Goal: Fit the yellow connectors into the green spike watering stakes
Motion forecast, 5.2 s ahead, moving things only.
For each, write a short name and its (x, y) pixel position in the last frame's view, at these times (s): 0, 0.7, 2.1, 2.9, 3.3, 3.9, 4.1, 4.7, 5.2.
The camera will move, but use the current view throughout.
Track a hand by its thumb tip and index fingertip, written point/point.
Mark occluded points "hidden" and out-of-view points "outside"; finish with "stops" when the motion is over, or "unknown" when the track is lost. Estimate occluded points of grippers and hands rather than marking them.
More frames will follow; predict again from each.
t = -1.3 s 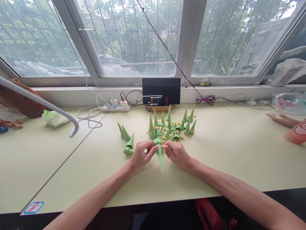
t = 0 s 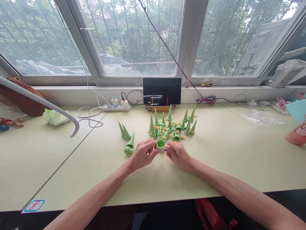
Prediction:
green watering spike: (161, 146) (162, 145) (159, 146) (160, 146) (161, 148) (164, 144) (163, 147) (161, 152) (161, 149)
left hand: (160, 150)/(159, 150) (154, 146)/(154, 155) (160, 152)/(153, 158) (160, 155)/(159, 154) (160, 153)/(161, 147) (158, 146)/(158, 141) (154, 144)/(155, 155) (162, 151)/(156, 157) (161, 152)/(158, 154)
right hand: (166, 146)/(169, 153) (168, 144)/(169, 152) (166, 146)/(169, 153) (167, 145)/(171, 152) (167, 144)/(171, 152) (172, 141)/(173, 151) (170, 143)/(172, 151) (166, 145)/(168, 153) (167, 144)/(172, 152)

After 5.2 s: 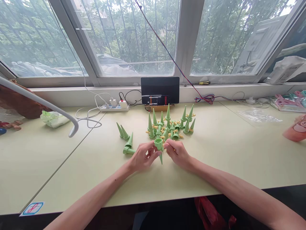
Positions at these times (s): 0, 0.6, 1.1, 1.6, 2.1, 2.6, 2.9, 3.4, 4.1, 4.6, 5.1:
left hand: (160, 152)/(157, 154) (157, 147)/(162, 148) (154, 144)/(151, 157) (157, 148)/(152, 160) (159, 151)/(157, 155) (160, 153)/(157, 153) (159, 152)/(162, 148) (157, 147)/(163, 141) (156, 146)/(151, 158) (158, 148)/(152, 158) (159, 151)/(154, 154)
right hand: (166, 144)/(171, 152) (165, 144)/(169, 153) (166, 143)/(167, 152) (164, 146)/(166, 153) (164, 145)/(169, 153) (165, 144)/(170, 151) (165, 143)/(171, 150) (166, 141)/(171, 150) (164, 146)/(164, 152) (164, 145)/(167, 153) (165, 144)/(170, 152)

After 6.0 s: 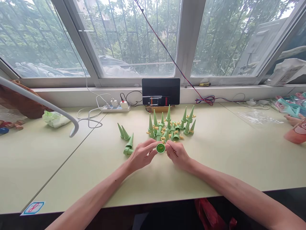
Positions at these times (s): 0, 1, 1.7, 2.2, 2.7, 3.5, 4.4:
left hand: (157, 150)/(164, 145) (154, 147)/(152, 163) (161, 153)/(157, 157) (160, 153)/(162, 151) (157, 147)/(162, 140) (161, 149)/(161, 156) (161, 151)/(160, 151)
right hand: (166, 145)/(170, 153) (164, 148)/(164, 156) (166, 146)/(170, 154) (166, 144)/(172, 153) (168, 142)/(171, 151) (166, 144)/(169, 154) (166, 143)/(171, 153)

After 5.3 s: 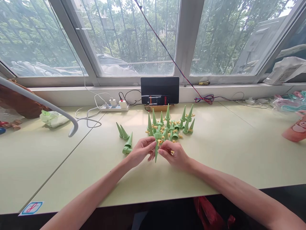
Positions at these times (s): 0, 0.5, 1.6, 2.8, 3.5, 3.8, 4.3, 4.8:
green watering spike: (157, 145) (156, 145) (156, 143) (154, 144) (155, 141) (156, 139) (157, 149) (159, 148)
left hand: (158, 142)/(158, 146) (156, 141)/(161, 143) (157, 145)/(160, 146) (158, 148)/(156, 153) (155, 143)/(159, 148) (154, 148)/(154, 140) (152, 146)/(157, 144) (157, 146)/(157, 143)
right hand: (159, 151)/(163, 153) (160, 150)/(165, 155) (156, 157)/(162, 165) (157, 161)/(168, 167) (158, 157)/(166, 164) (158, 154)/(162, 164) (158, 156)/(164, 165) (158, 157)/(164, 165)

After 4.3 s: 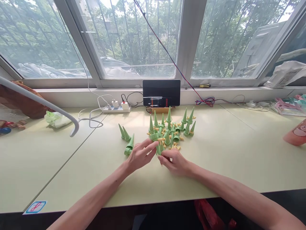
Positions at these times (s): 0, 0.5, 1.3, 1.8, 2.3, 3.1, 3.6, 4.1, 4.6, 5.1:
green watering spike: (159, 150) (161, 149) (161, 147) (182, 132) (185, 136) (187, 136) stops
left hand: (154, 148)/(158, 146) (158, 148)/(158, 144) (153, 150)/(156, 146) (158, 151)/(160, 148) (159, 153)/(161, 150) (160, 153)/(162, 150) (154, 143)/(154, 147) (156, 144)/(154, 148) (156, 144)/(155, 148) (158, 146)/(158, 141)
right hand: (159, 158)/(165, 167) (159, 159)/(165, 167) (161, 147)/(162, 149) (181, 132)/(188, 135) (185, 134)/(188, 135) (181, 130)/(181, 133) (169, 142)/(169, 146) (168, 146)/(164, 147) (166, 147)/(164, 149) (167, 146)/(168, 152)

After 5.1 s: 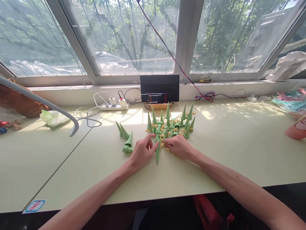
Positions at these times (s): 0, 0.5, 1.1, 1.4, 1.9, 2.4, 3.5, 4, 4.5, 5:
green watering spike: (158, 149) (157, 151) (155, 144) (155, 144) (156, 145) stops
yellow valve connector: (163, 144) (162, 142) stops

